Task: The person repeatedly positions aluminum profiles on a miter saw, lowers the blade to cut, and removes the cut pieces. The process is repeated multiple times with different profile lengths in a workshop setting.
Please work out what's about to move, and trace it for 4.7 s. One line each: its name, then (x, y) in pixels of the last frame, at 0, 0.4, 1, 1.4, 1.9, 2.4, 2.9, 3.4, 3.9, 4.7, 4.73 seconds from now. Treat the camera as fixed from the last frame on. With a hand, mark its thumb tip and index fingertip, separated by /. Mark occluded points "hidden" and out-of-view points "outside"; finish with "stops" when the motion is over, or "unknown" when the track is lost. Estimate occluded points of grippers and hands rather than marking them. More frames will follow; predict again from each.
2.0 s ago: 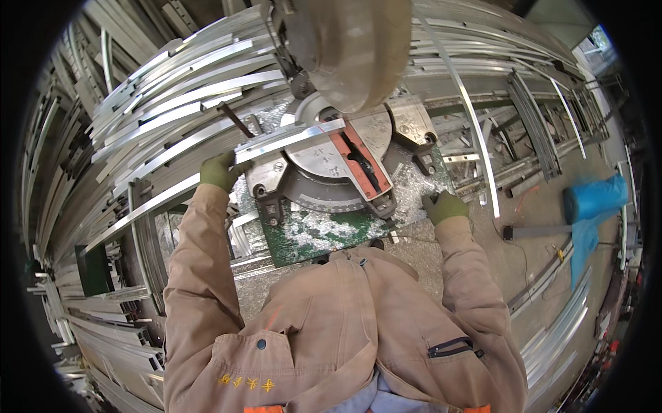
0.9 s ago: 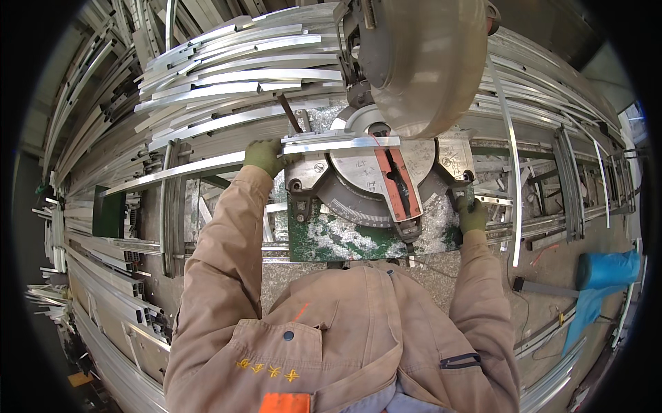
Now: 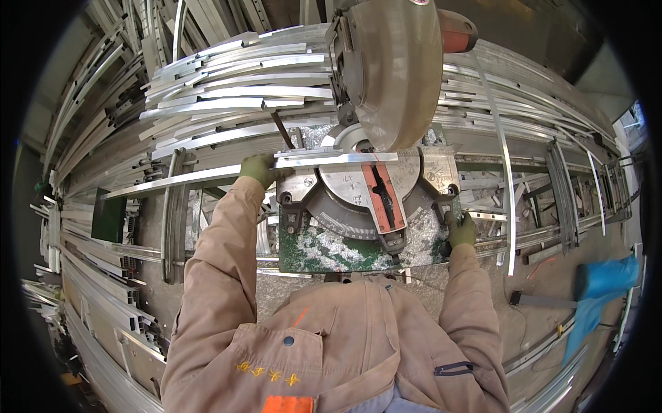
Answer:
right hand: (447, 213)/(465, 211) (446, 227)/(464, 222) (385, 258)/(410, 231) (385, 257)/(407, 233) (386, 261)/(404, 247) (386, 264)/(403, 248) (387, 263)/(404, 246) (437, 252)/(446, 233) (436, 253)/(440, 241) stops

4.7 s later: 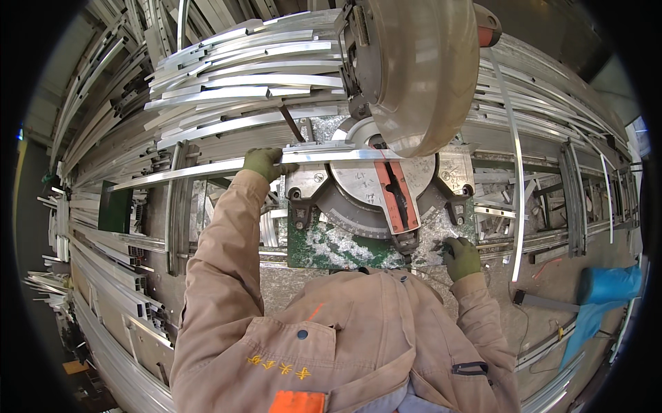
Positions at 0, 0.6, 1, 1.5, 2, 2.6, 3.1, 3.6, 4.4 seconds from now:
miter saw with gray blade guard: (412, 120) (412, 120) (412, 120) (412, 120) (412, 120) (411, 121) (400, 116) (387, 110) (400, 114)
right hand: (447, 254)/(448, 241) (445, 252)/(450, 242) (444, 248)/(457, 246) (447, 247)/(461, 250) (446, 248)/(458, 246) (399, 261)/(411, 257) (402, 238)/(396, 264) (395, 243)/(392, 270) (408, 239)/(403, 265)

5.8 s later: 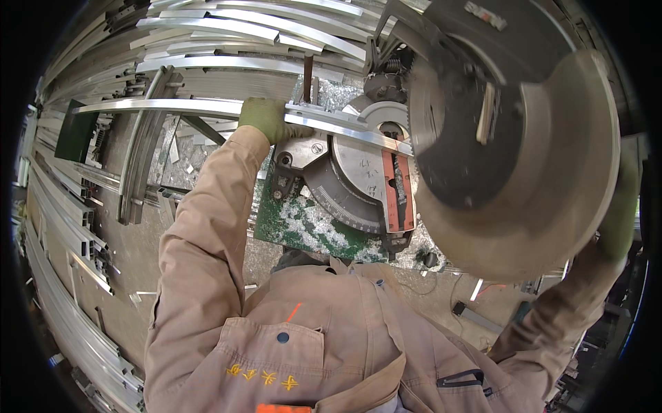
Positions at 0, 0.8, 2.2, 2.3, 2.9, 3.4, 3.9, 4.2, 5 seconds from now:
miter saw with gray blade guard: (471, 155) (458, 189) (420, 123) (414, 118) (402, 117) (407, 119) (415, 120) (414, 118) (460, 115)
left hand: (311, 135)/(282, 111) (312, 136)/(289, 106) (306, 134)/(281, 110) (304, 132)/(282, 105) (300, 132)/(282, 100) (300, 133)/(277, 111) (306, 134)/(277, 108) (310, 130)/(282, 84) (323, 137)/(292, 104)
right hand: (575, 163)/(582, 132) (527, 235)/(549, 209) (375, 244)/(380, 241) (372, 245)/(379, 237) (372, 247)/(381, 239) (372, 247)/(382, 238) (375, 249)/(386, 241) (379, 254)/(391, 245) (570, 41)/(565, 9)

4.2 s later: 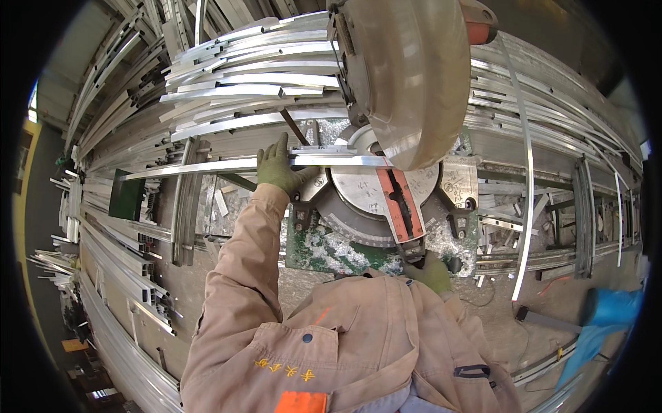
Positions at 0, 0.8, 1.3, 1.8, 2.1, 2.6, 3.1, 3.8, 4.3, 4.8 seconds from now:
miter saw with gray blade guard: (410, 129) (411, 111) (395, 162) (405, 158) (407, 157) (405, 141) (432, 123) (405, 127) (409, 124) (419, 120)
left hand: (316, 168)/(283, 135) (327, 172)/(296, 150) (324, 172)/(294, 148) stops
right hand: (405, 267)/(419, 257) outside (530, 191)/(532, 140) (510, 207)/(519, 163) (504, 212)/(515, 165) (523, 93)/(545, 43) (400, 267)/(429, 242) (408, 265)/(424, 244) (413, 262)/(427, 241) (412, 262)/(430, 241)

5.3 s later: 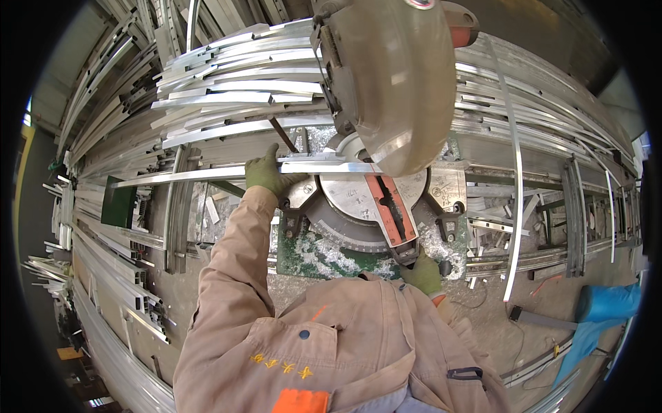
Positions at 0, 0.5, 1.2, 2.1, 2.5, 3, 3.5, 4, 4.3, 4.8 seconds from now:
miter saw with gray blade guard: (398, 132) (411, 132) (390, 109) (410, 168) (414, 171) (425, 153) (419, 128) (394, 127) stops
left hand: (308, 179)/(275, 146) (311, 178)/(283, 153) (314, 179)/(288, 160) (312, 181)/(286, 154) stops
right hand: (402, 267)/(417, 242) (403, 267)/(417, 247) (539, 71)/(563, 6) (499, 197)/(497, 156) (494, 213)/(501, 166) (493, 108)/(508, 57) (416, 267)/(440, 236) (402, 266)/(417, 247) stops

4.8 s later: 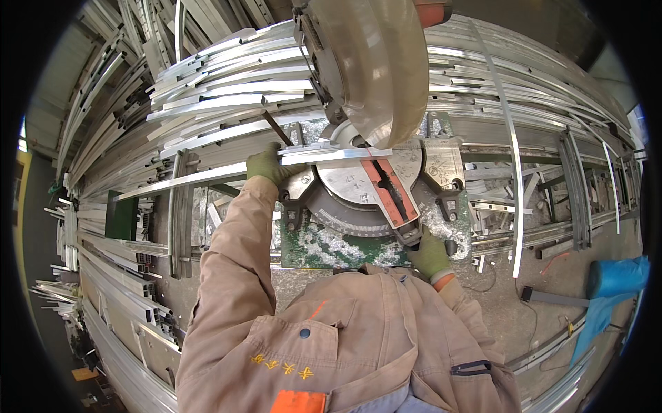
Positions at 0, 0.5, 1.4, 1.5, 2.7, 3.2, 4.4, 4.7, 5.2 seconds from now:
miter saw with gray blade guard: (381, 114) (395, 108) (437, 105) (438, 114) (431, 147) (428, 147) (435, 143) (438, 141) (431, 138)
right hand: (407, 248)/(419, 230) (417, 244)/(431, 222) (481, 18)/outside (491, 38)/(474, 2) (509, 162)/(506, 122) (507, 166)/(503, 123) (513, 150)/(507, 116) (523, 146)/(514, 119) (510, 160)/(507, 123)

